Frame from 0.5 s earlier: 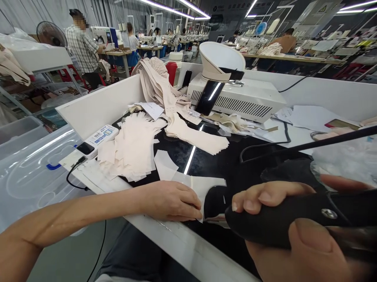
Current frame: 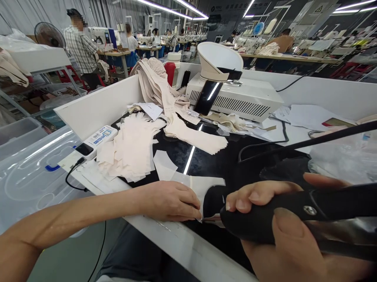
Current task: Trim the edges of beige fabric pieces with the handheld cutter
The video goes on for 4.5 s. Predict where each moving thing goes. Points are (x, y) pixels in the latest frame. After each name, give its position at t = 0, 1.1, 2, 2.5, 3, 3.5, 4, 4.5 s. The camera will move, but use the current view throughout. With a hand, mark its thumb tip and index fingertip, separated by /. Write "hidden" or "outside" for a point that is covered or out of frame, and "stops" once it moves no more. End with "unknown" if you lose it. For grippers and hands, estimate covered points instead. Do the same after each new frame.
black handheld electric cutter: (303, 219) (306, 220) outside outside outside outside outside outside
single beige fabric piece: (187, 183) (186, 183) (181, 195) (175, 196) stops
left hand: (193, 219)/(198, 223) (191, 215)/(198, 216) (193, 232)/(197, 229) (211, 213)/(212, 206) (209, 213)/(214, 207) (207, 211)/(213, 206) (204, 210)/(215, 206) (209, 211)/(215, 206)
right hand: (267, 192)/(298, 176) (269, 198)/(298, 175) (296, 173)/(365, 164) (316, 178)/(344, 167) (325, 196)/(350, 178) (323, 194)/(348, 180) (316, 188)/(340, 178) (324, 191)/(353, 180)

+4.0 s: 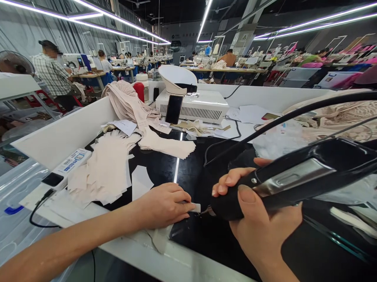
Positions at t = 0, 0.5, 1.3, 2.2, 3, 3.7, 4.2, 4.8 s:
black handheld electric cutter: (292, 180) (295, 181) (324, 241) (277, 165) (279, 166) (286, 178) (273, 191) (271, 175)
single beige fabric piece: (158, 208) (158, 207) (158, 207) (158, 208) (159, 209) (160, 208) (163, 210) (167, 220)
left hand: (186, 215)/(195, 208) (190, 215)/(195, 208) (190, 214)/(190, 207) (191, 217)/(192, 209) (190, 216)/(190, 209) (186, 212)/(185, 211) (178, 209)/(178, 213) (184, 217)/(184, 221)
right hand: (233, 176)/(252, 164) (237, 176)/(256, 164) (268, 217)/(283, 190) (225, 162)/(244, 151) (226, 160)/(249, 153) (230, 170)/(251, 161) (228, 176)/(253, 165) (221, 171)/(243, 159)

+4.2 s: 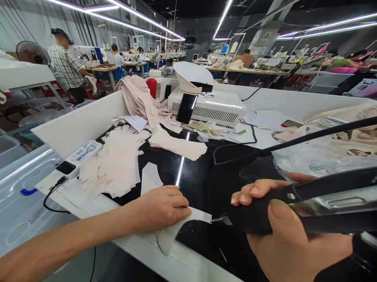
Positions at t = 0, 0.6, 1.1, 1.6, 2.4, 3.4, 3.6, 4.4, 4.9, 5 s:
black handheld electric cutter: (309, 208) (310, 189) (309, 196) (312, 197) (307, 195) (307, 238) (299, 235) (271, 199) (278, 193) (282, 191)
single beige fabric piece: (170, 210) (172, 223) (168, 219) (168, 213) (168, 212) (169, 207) (168, 206) (169, 204) (172, 208) (172, 208)
left hand: (185, 210)/(185, 214) (191, 219)/(190, 223) (185, 216)/(187, 219) (188, 213)/(188, 216) (182, 210)/(190, 213) (176, 219)/(176, 222) (186, 253)/(186, 220) (192, 270)/(190, 223) (196, 277)/(194, 229) (195, 276)/(194, 229)
right hand: (253, 185)/(282, 175) (246, 178)/(271, 167) (249, 180)/(275, 170) (253, 183)/(272, 170) (244, 181)/(271, 172) (241, 207)/(269, 197) (239, 211)/(268, 200) (227, 181)/(256, 172) (228, 176)/(254, 169) (231, 175)/(256, 168)

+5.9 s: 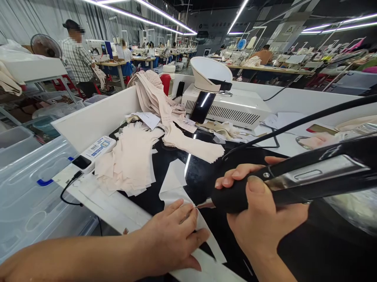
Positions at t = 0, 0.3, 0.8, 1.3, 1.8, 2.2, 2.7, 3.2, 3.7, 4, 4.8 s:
black handheld electric cutter: (295, 179) (288, 183) (302, 186) (286, 185) (270, 186) (297, 184) (292, 185) (273, 182) (275, 177) stops
single beige fabric piece: (184, 204) (172, 196) (167, 176) (167, 176) (164, 173) (163, 175) (163, 175) (164, 175) (169, 184) (171, 184) (167, 184)
left hand: (202, 273)/(204, 229) (176, 214)/(189, 216) (178, 196)/(185, 198) (203, 259)/(202, 255) (148, 172)/(165, 173) (179, 211)/(192, 211) outside/(198, 275) (159, 180)/(165, 183) (161, 190)/(169, 192) (165, 192)/(171, 194) (180, 206)/(186, 208)
right hand: (235, 167)/(264, 161) (241, 167)/(268, 160) (250, 169)/(284, 167) (241, 171)/(282, 169) (226, 173)/(257, 165) (241, 169)/(272, 166) (243, 170)/(269, 168) (231, 172)/(247, 164) (226, 167)/(246, 160) (228, 169)/(246, 161) (228, 168)/(243, 160)

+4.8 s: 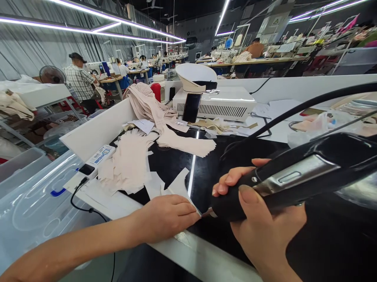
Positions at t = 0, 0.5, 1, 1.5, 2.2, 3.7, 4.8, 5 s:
black handheld electric cutter: (289, 180) (287, 181) (285, 181) (280, 183) (293, 177) (289, 181) (290, 177) (289, 177)
single beige fabric piece: (174, 196) (174, 195) (175, 195) (176, 195) (179, 202) (182, 221) (193, 239) (190, 239)
left hand: (192, 218)/(199, 219) (188, 217)/(193, 215) (189, 220)/(197, 214) (192, 221)/(198, 215) (190, 228)/(202, 224) (194, 231)/(194, 219) (203, 247)/(200, 229) (196, 218)/(196, 216)

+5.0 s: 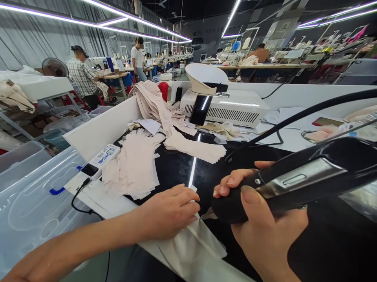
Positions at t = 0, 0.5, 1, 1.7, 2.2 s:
black handheld electric cutter: (292, 182) (292, 182) (287, 178) (291, 175) (344, 159)
single beige fabric piece: (188, 237) (188, 236) (191, 242) (191, 250) (176, 233)
left hand: (195, 217)/(194, 216) (185, 216)/(192, 213) (186, 225)/(192, 219) (188, 231)/(193, 225) (198, 223)/(194, 217)
right hand: (236, 176)/(252, 166) (236, 177)/(254, 168) (230, 171)/(253, 164) (224, 166)/(250, 161) (267, 174)/(265, 166)

